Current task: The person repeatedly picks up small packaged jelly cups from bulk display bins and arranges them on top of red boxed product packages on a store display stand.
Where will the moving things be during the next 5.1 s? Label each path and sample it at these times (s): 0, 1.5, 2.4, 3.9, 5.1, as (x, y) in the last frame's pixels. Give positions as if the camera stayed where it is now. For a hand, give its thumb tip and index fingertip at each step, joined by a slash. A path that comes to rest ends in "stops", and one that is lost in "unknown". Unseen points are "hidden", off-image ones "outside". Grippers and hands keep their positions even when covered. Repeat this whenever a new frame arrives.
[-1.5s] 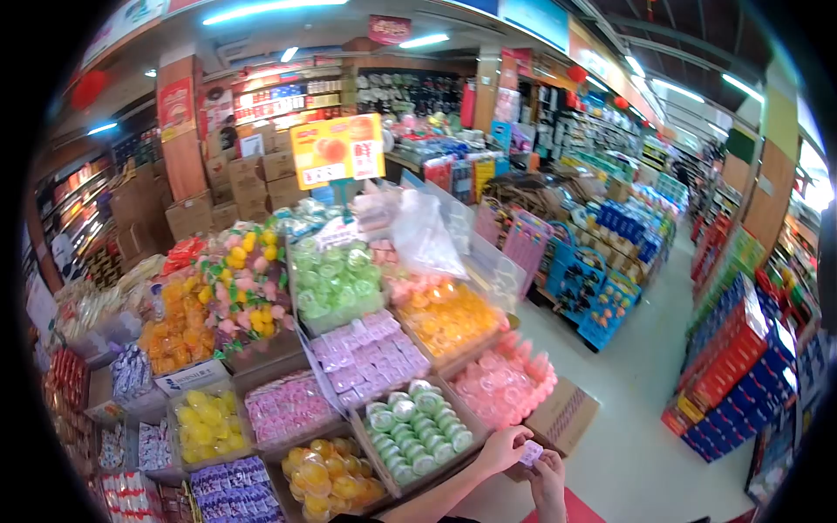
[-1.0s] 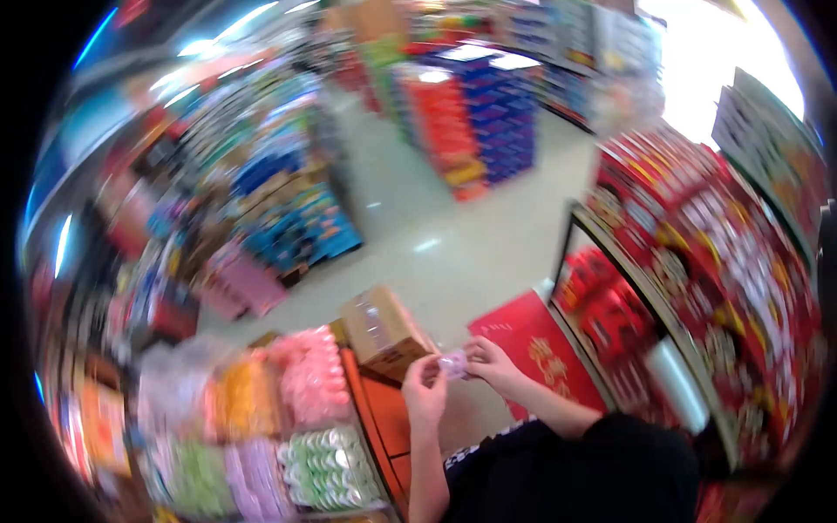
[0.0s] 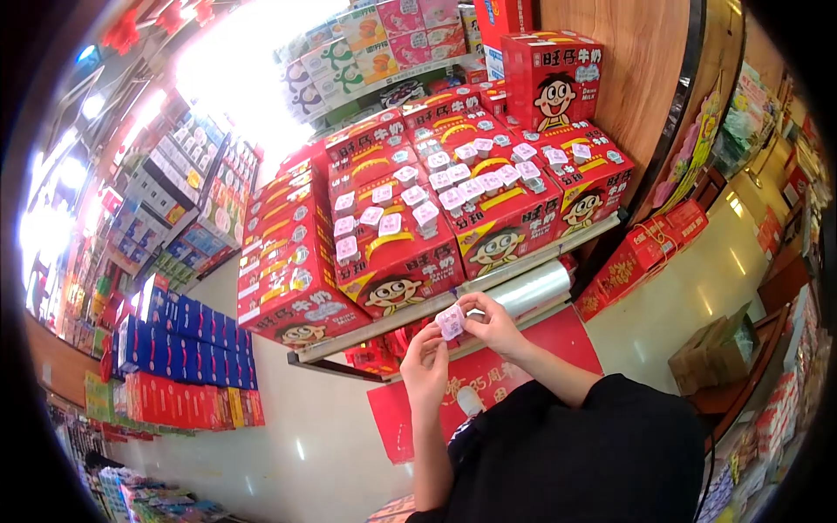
lilac square jelly cup: (451, 322) (505, 132) hidden hidden hidden
left hand: (445, 344)/(441, 329) (507, 138)/(508, 130) (500, 436)/(493, 426) outside outside
right hand: (462, 322)/(458, 305) (500, 120)/(499, 130) (495, 460)/(489, 465) outside outside

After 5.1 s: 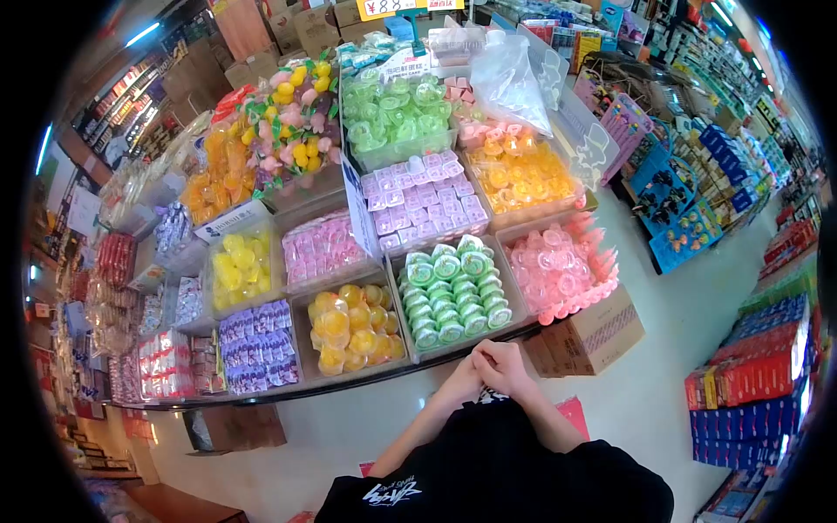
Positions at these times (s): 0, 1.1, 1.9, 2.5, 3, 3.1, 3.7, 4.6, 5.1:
lilac square jelly cup: hidden hidden (426, 214) (460, 308) (485, 360) (500, 379) (562, 487) outside outside
left hand: (496, 363)/(499, 355) (412, 209)/(399, 208) (423, 215)/(421, 214) (456, 314)/(455, 323) (474, 356)/(471, 365) (487, 371)/(484, 380) (550, 481)/(544, 485) outside outside
right hand: (476, 354)/(478, 354) (415, 200)/(411, 195) (426, 205)/(426, 200) (465, 306)/(470, 296) (490, 362)/(494, 354) (506, 386)/(512, 376) (566, 492)/(573, 482) outside outside

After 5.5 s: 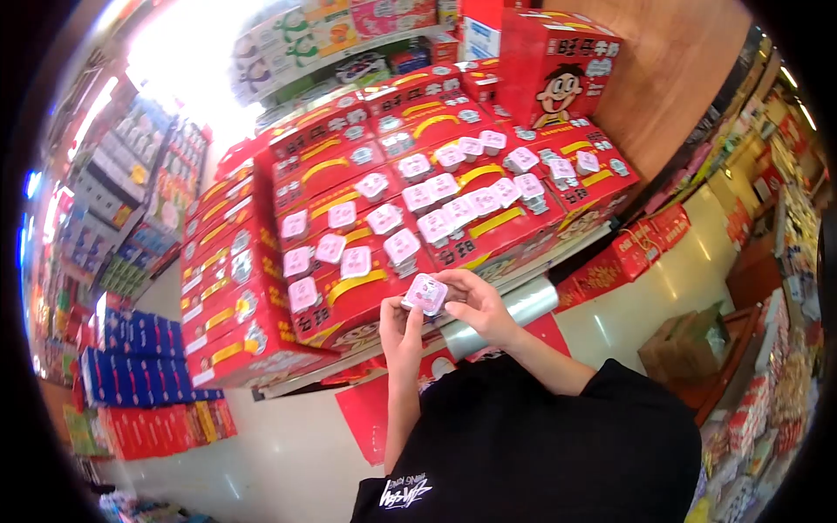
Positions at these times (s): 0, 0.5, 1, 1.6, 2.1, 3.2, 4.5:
lilac square jelly cup: (425, 294) (448, 248) stops
left hand: (416, 305)/(411, 302) (459, 278)/(436, 258) (480, 301)/(452, 292) (500, 405)/(491, 399) outside outside outside
right hand: (449, 305)/(436, 276) (478, 287)/(466, 240) (521, 279)/(495, 248) (515, 408)/(498, 410) outside outside outside

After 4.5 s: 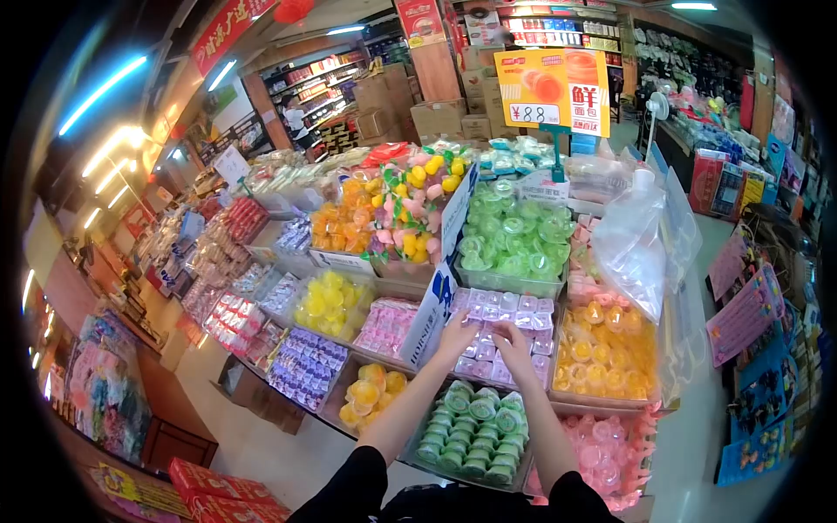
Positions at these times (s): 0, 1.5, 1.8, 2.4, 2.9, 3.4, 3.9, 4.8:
lilac square jelly cup: hidden (389, 394) (309, 446) outside outside hidden hidden hidden
left hand: (475, 327)/(467, 310) (394, 406)/(385, 386) (314, 463)/(297, 438) outside unknown
right hand: (494, 337)/(494, 325) (399, 392)/(398, 382) (319, 448)/(314, 434) outside outside unknown

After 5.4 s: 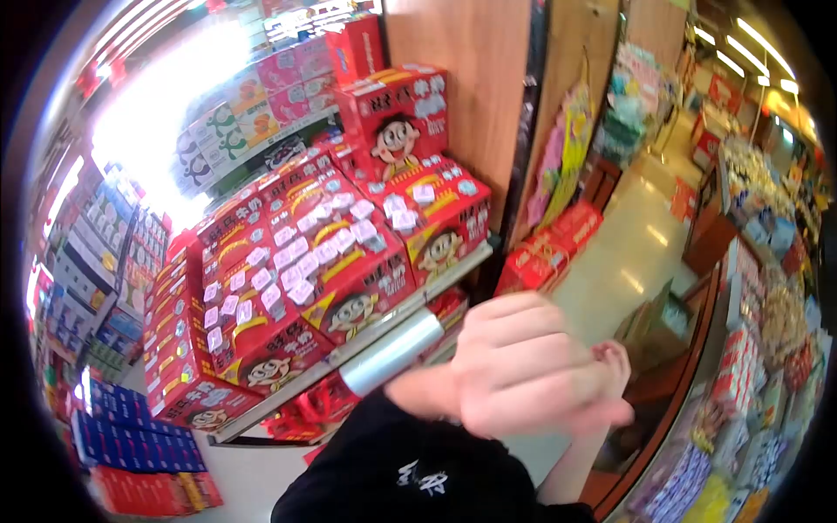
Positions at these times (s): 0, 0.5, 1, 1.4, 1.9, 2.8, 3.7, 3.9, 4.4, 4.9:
left hand: (613, 376)/(596, 365) outside outside outside outside unknown
right hand: (606, 351)/(604, 344) (668, 460)/(668, 454) outside unknown

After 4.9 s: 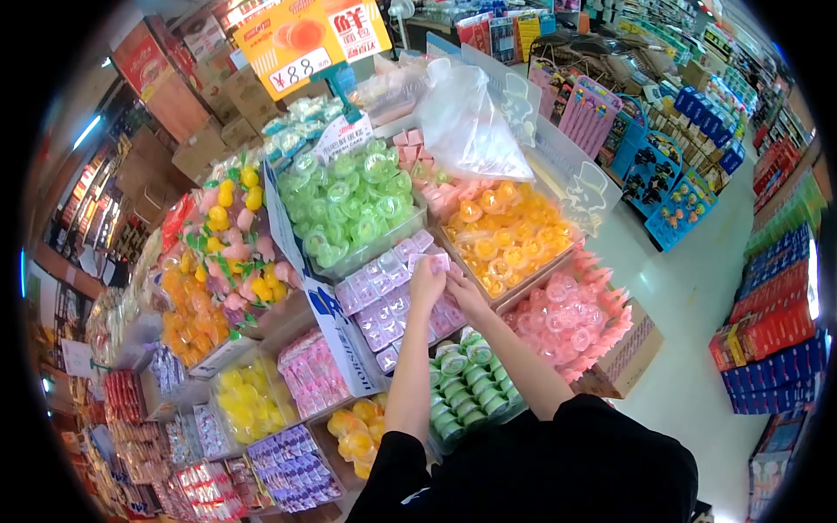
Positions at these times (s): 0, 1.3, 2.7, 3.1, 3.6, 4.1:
lilac square jelly cup: (438, 263) outside hidden hidden hidden hidden
left hand: (439, 270)/(434, 257) (646, 512)/(663, 499) unknown
right hand: (446, 285)/(444, 273) (655, 511)/(659, 503) unknown

